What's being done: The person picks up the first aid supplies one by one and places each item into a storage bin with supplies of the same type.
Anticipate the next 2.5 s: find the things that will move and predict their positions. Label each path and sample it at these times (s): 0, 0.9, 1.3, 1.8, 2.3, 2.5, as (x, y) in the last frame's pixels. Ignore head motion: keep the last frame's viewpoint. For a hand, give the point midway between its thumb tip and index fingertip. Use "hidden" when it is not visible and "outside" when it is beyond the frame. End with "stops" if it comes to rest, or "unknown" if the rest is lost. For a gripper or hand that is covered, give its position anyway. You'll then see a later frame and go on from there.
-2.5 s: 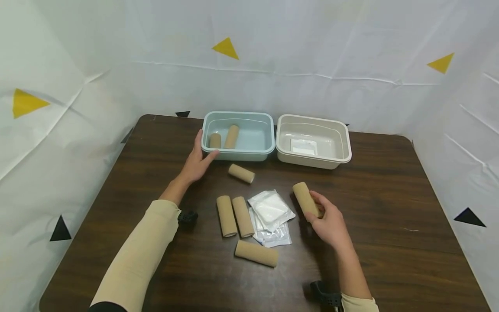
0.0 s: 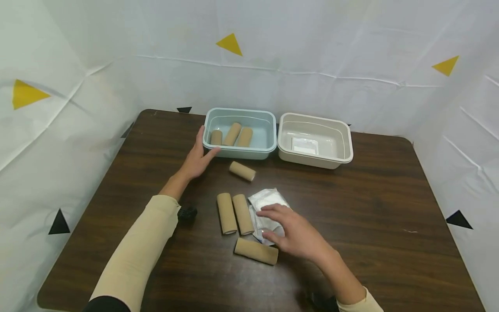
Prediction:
tan bandage roll: (257, 251) (256, 252) (257, 251) (268, 230) (273, 187) (274, 169)
right hand: (262, 219) (258, 250) (260, 249) (271, 229) (279, 185) (279, 168)

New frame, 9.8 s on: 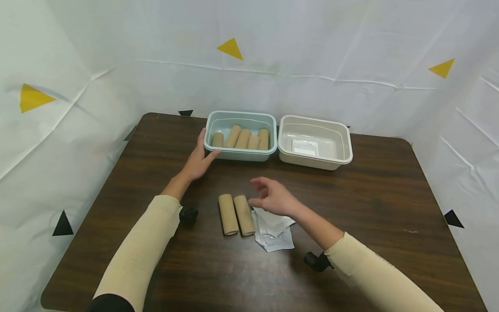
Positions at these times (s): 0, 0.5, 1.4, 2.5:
tan bandage roll: (244, 215) (244, 214) (244, 214) (246, 176)
right hand: (252, 190) (243, 207) (245, 207) (250, 171)

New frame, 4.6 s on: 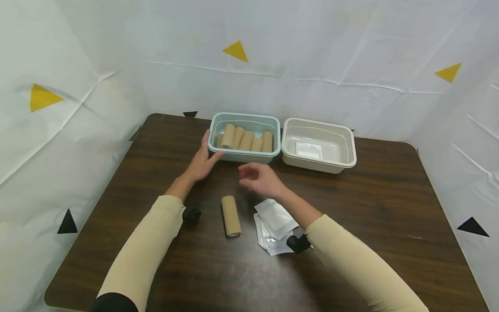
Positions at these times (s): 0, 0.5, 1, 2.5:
tan bandage roll: (231, 216) (231, 216) (230, 215) (249, 177)
right hand: (241, 175) (235, 203) (233, 210) (255, 176)

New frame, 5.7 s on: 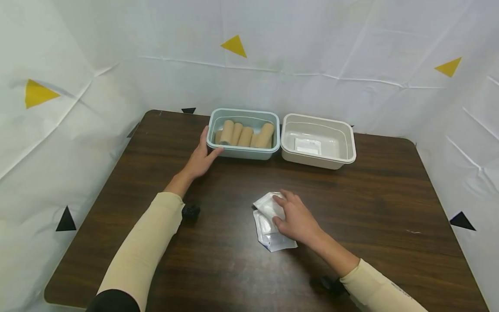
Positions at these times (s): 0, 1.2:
white gauze packet: (274, 210) (328, 140)
right hand: (275, 204) (327, 141)

